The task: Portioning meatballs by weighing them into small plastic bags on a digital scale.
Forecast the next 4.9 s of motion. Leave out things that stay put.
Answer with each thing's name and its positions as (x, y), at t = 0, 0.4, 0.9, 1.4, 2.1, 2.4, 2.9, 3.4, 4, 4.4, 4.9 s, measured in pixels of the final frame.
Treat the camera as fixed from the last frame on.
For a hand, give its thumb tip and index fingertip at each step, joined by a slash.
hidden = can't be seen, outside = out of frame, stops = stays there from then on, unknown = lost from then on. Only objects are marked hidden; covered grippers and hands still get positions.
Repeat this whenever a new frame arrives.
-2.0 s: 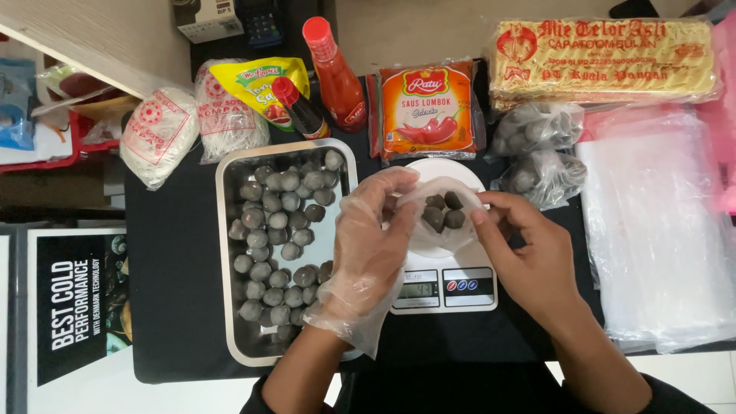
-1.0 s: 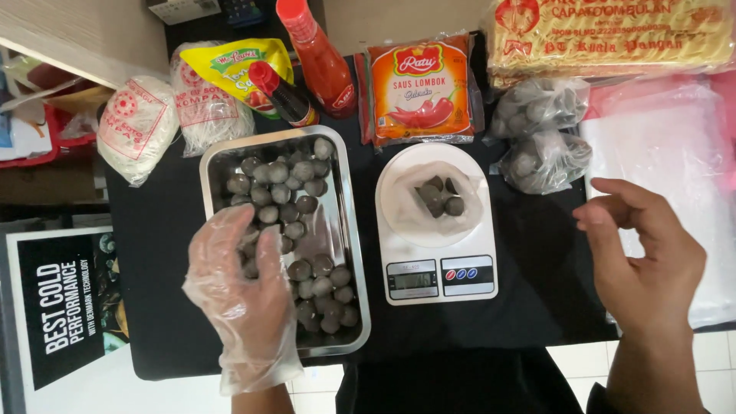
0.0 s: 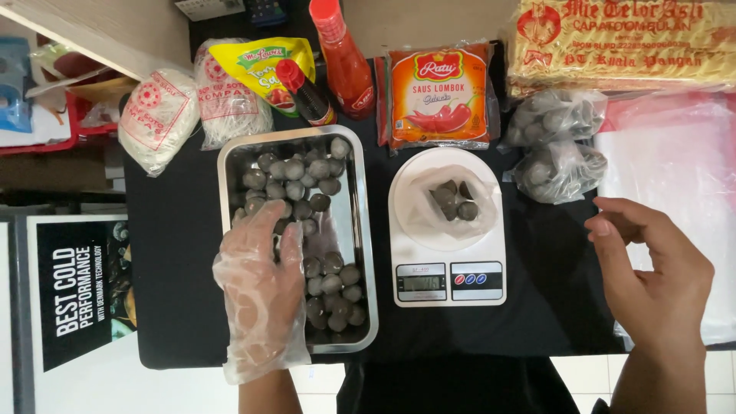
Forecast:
small clear plastic bag of meatballs: (451, 202) (451, 202) (451, 202) (451, 202) (458, 202) (465, 211) (463, 201) (457, 199) stops
left hand: (288, 224)/(280, 207) (290, 220)/(269, 212) (296, 229)/(280, 221) (367, 234)/(362, 214) (441, 201)/(428, 175) (438, 205)/(442, 181) (433, 197)/(435, 171) (420, 199)/(419, 168) (272, 231)/(274, 220) (272, 233)/(272, 222) (279, 230)/(279, 220)
right hand: (601, 219)/(604, 201) (539, 246)/(530, 223) (532, 247)/(522, 225) (530, 228)/(523, 211) (494, 201)/(494, 181) (504, 205)/(501, 186) (491, 202)/(494, 182) (489, 208)/(497, 180) (593, 219)/(592, 202) (594, 219)/(592, 205) (587, 221)/(584, 207)

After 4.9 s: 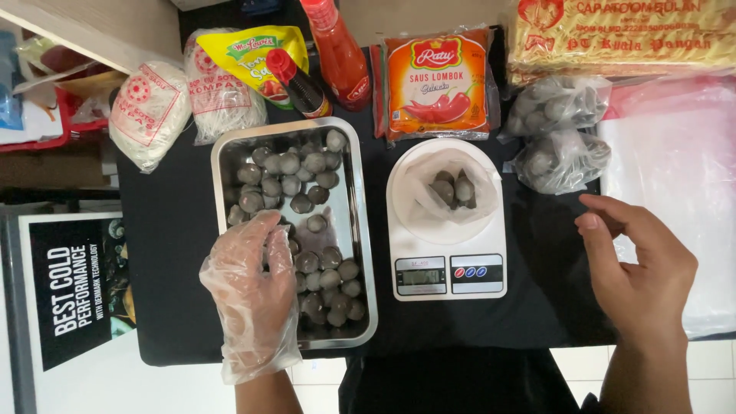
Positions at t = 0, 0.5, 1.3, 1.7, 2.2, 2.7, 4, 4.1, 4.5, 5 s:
dark grey meatball: hidden hidden hidden (340, 190) (461, 177) hidden hidden hidden hidden hidden
left hand: (274, 228)/(273, 218) (320, 201)/(316, 175) (341, 193)/(319, 175) (354, 202)/(336, 172) (448, 189)/(445, 146) (417, 185)/(428, 154) (448, 202)/(442, 164) (446, 207)/(437, 153) (434, 210)/(407, 133) (422, 191)/(432, 160)
right hand: (591, 215)/(588, 199) (573, 222)/(568, 207) (572, 228)/(565, 210) (531, 215)/(526, 197) (496, 191)/(492, 177) (503, 196)/(502, 182) (486, 205)/(487, 176) (490, 204)/(490, 175) (488, 205)/(488, 173) (505, 196)/(504, 168)

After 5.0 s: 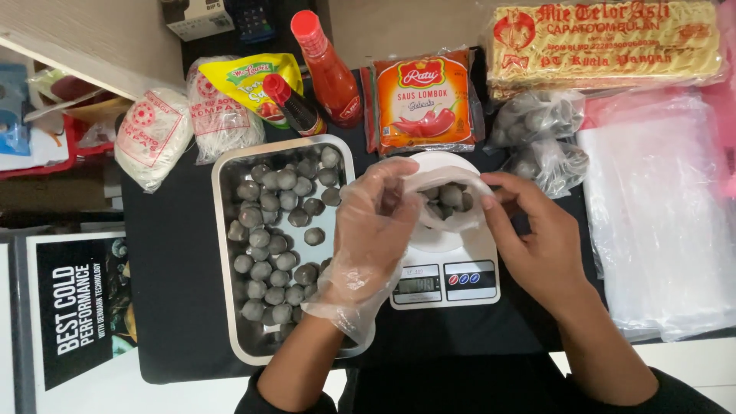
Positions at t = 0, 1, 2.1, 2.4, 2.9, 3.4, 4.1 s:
left hand: (410, 200)/(418, 171) (237, 236)/(237, 229) (274, 226)/(268, 208) (293, 195)/(289, 160) (308, 205)/(303, 183) (445, 208)/(439, 170) (419, 186)/(425, 165)
right hand: (488, 202)/(485, 176) (578, 212)/(579, 193) (570, 223)/(564, 203) (534, 237)/(527, 217) (508, 222)/(504, 202) (467, 205)/(469, 179) (475, 195)/(477, 172)

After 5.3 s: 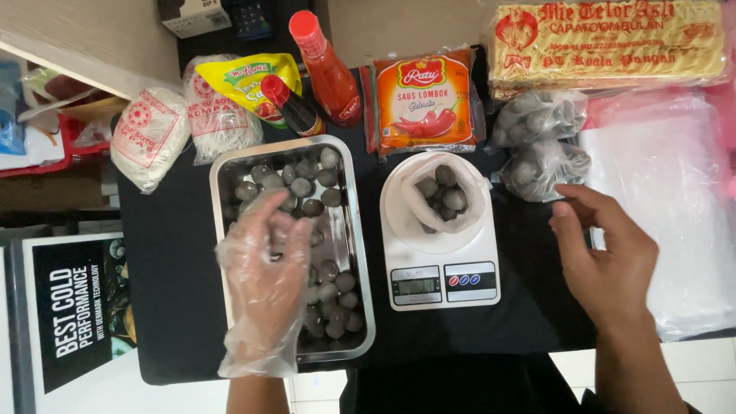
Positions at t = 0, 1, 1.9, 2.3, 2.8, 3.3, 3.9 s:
dark grey meatball: (331, 198) (331, 198) (391, 202) (423, 204) hidden hidden hidden
left hand: (305, 219)/(294, 194) (226, 248)/(218, 227) (329, 206)/(330, 197) (423, 219)/(428, 183) (420, 211)/(411, 184) (404, 206)/(405, 185) (410, 207)/(411, 181)
right hand: (563, 206)/(563, 189) (626, 205)/(618, 193) (502, 222)/(493, 208) (476, 198)/(481, 173) (473, 207)/(472, 186) (483, 210)/(481, 187) (478, 214)/(479, 191)

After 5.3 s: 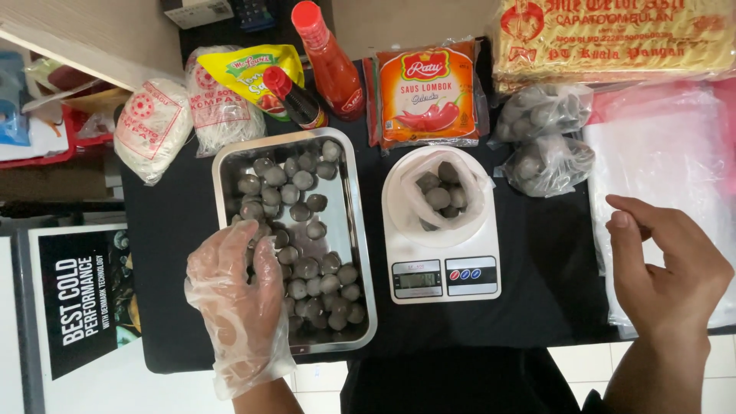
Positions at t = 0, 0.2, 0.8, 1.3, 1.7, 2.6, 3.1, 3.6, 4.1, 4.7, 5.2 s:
dark grey meatball: (315, 230) (315, 230) (305, 232) (296, 234) (305, 239) hidden hidden hidden hidden hidden hidden
left hand: (261, 242)/(252, 225) (263, 242)/(253, 224) (329, 241)/(329, 231) (310, 233)/(308, 219) (315, 241)/(318, 222) (416, 189)/(402, 155) (415, 187)/(423, 162) (412, 186)/(415, 155) (417, 193)/(407, 157) (417, 185)/(398, 151) (280, 210)/(254, 179)
right hand: (626, 209)/(615, 200) (619, 209)/(610, 200) (578, 217)/(570, 203) (559, 219)/(548, 205) (553, 221)/(542, 208) (478, 193)/(477, 175) (485, 189)/(481, 167) (481, 187)/(480, 162) (474, 194)/(477, 164) (469, 193)/(477, 160) (586, 185)/(602, 156)

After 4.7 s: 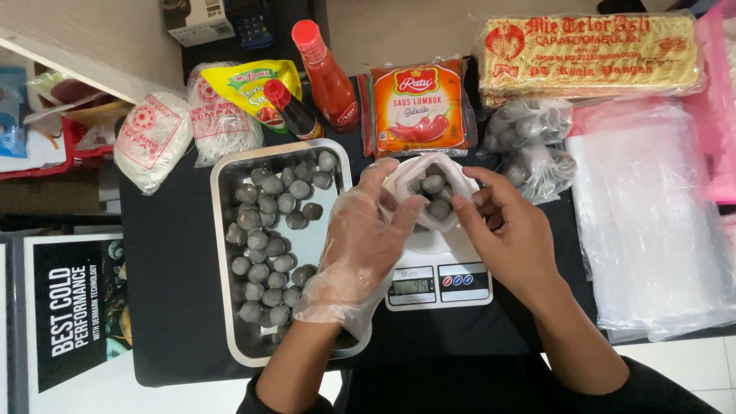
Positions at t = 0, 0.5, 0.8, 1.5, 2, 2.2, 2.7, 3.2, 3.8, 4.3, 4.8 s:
small clear plastic bag of meatballs: (431, 194) (433, 195) (433, 195) (433, 195) (433, 195) (433, 195) (433, 195) (433, 195) (447, 197) (442, 201) (442, 201)
left hand: (410, 193)/(393, 163) (280, 216)/(256, 187) (222, 232)/(199, 216) (226, 236)/(203, 218) (278, 257)/(252, 230) (285, 258)/(263, 240) (303, 260)/(295, 255) (318, 250)/(315, 236) (433, 203)/(436, 168) (413, 202)/(419, 174) (405, 200)/(409, 167)
right hand: (460, 202)/(466, 171) (568, 194)/(581, 167) (616, 202)/(626, 177) (615, 198)/(619, 179) (611, 198)/(614, 179) (604, 199)/(607, 181) (592, 202)/(592, 184) (553, 206)/(550, 190) (475, 192)/(471, 178) (479, 193)/(474, 181) (481, 192)/(478, 185)

